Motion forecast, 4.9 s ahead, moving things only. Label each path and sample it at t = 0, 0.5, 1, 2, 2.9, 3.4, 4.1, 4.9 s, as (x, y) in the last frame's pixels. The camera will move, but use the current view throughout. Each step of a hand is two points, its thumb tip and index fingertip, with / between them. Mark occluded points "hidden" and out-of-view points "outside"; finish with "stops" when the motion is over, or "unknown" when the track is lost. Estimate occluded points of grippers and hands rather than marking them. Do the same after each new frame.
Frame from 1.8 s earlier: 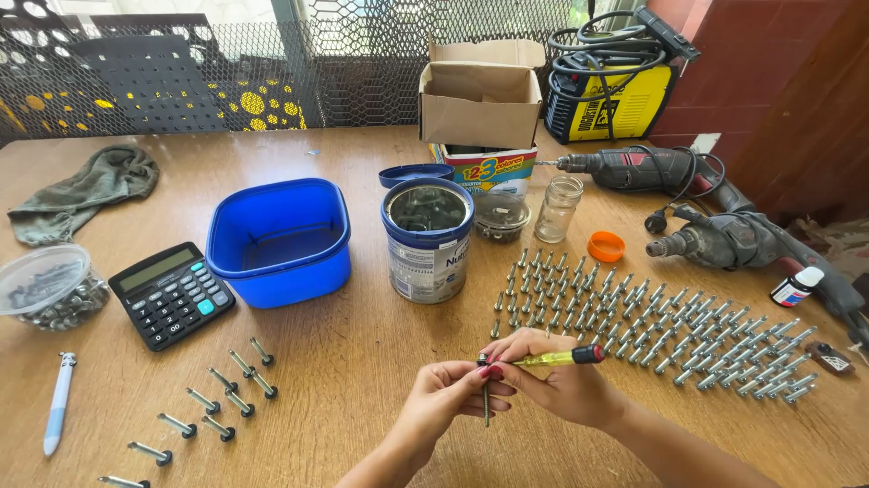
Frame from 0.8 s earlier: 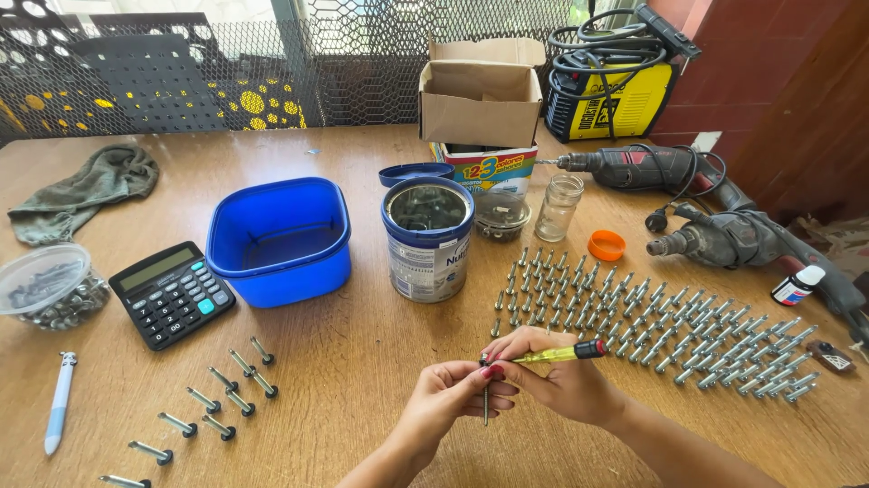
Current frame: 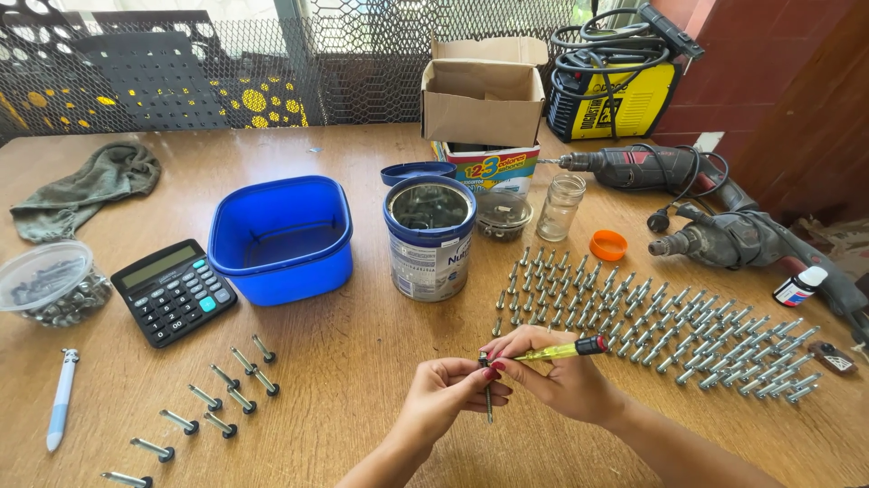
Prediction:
yellow screwdriver with black and red cap: (557, 351) (553, 358) (556, 353) (533, 371) (533, 388) (539, 380) (504, 212) (505, 277)
long screw with washer: (486, 388) (485, 389) (485, 386) (464, 349) (497, 375) (478, 349) (461, 203) hidden
left hand: (493, 372)/(501, 374) (497, 377)/(491, 375) (492, 371)/(503, 374) (467, 347)/(472, 333) (504, 379)/(512, 363) (482, 358)/(476, 324) (527, 421)/(527, 394) (522, 419)/(519, 402)
right hand: (500, 366)/(496, 363) (500, 371)/(501, 368) (498, 366)/(495, 365) (494, 358)/(476, 342) (494, 372)/(487, 359) (495, 362)/(491, 350) (478, 199)/(465, 191) (472, 257)/(466, 242)

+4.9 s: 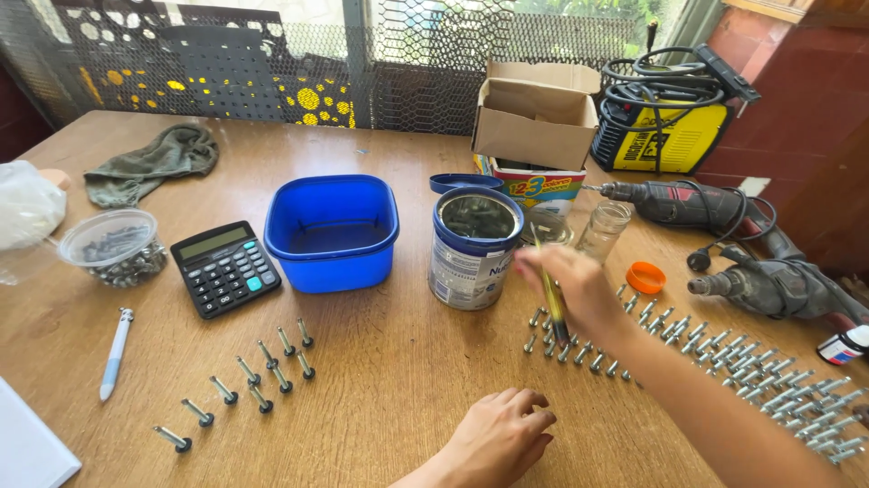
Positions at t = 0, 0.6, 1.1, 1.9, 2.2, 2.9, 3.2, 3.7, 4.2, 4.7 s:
yellow screwdriver with black and red cap: (551, 296) (557, 429) (558, 442) (569, 435) (572, 432) (570, 432) (570, 431) (583, 416) (582, 404) (614, 380)
long screw with washer: (304, 333) (304, 333) hidden hidden hidden hidden hidden (517, 371) (517, 393) (513, 395)
left hand: (550, 440)/(549, 423) (495, 358)/(492, 359) (317, 312)/(323, 301) (309, 321)/(328, 326) (331, 323)/(348, 318) (385, 326)/(370, 332) (462, 321)/(456, 333) (528, 364)/(538, 354) (524, 380)/(533, 379) (517, 376)/(531, 387)
right hand: (520, 272)/(517, 256) (516, 401)/(514, 378) (518, 415)/(514, 396) (533, 401)/(529, 387) (535, 400)/(532, 384) (533, 402)/(529, 383) (527, 402)/(524, 384) (538, 389)/(535, 362) (540, 378)/(525, 357) (552, 371)/(545, 355)

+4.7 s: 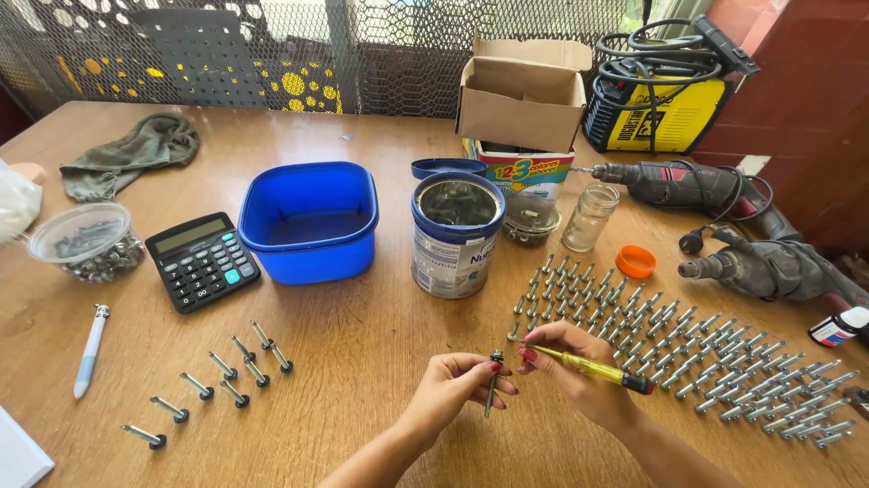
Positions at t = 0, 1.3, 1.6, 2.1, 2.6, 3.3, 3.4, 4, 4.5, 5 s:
yellow screwdriver with black and red cap: (592, 367) (578, 359) (576, 359) (579, 355) (587, 359) (588, 369) (588, 369) (587, 373) stops
right hand: (530, 359)/(523, 343) (517, 371)/(510, 362) (516, 372)/(508, 362) (518, 371)/(507, 361) (520, 373)/(516, 361) (520, 373)/(514, 363) stops

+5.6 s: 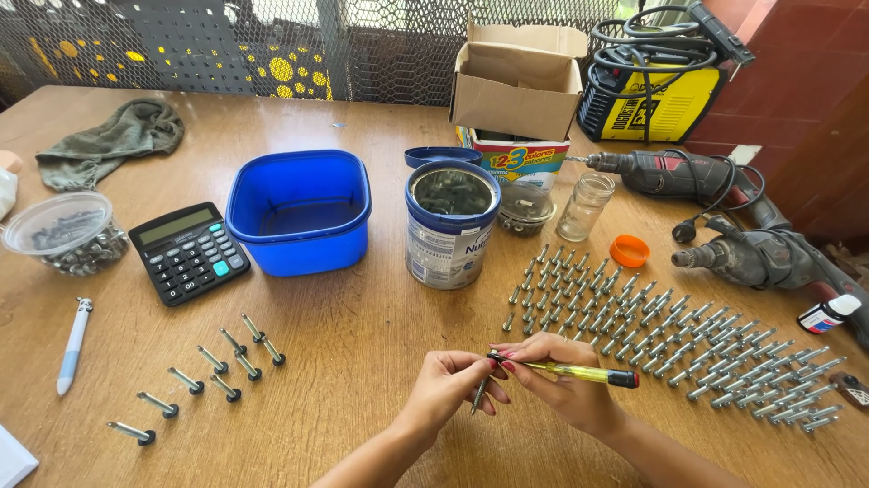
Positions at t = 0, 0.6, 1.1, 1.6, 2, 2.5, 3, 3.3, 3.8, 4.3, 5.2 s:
yellow screwdriver with black and red cap: (578, 373) (577, 376) (578, 376) (580, 380) (577, 381) (580, 381) (576, 384) (575, 389) (572, 393) (578, 390) (580, 393)
long screw with washer: (483, 382) (485, 374) (482, 381) (488, 366) (487, 365) (480, 376) (487, 365) (488, 365) (487, 370) (482, 378) (491, 380)

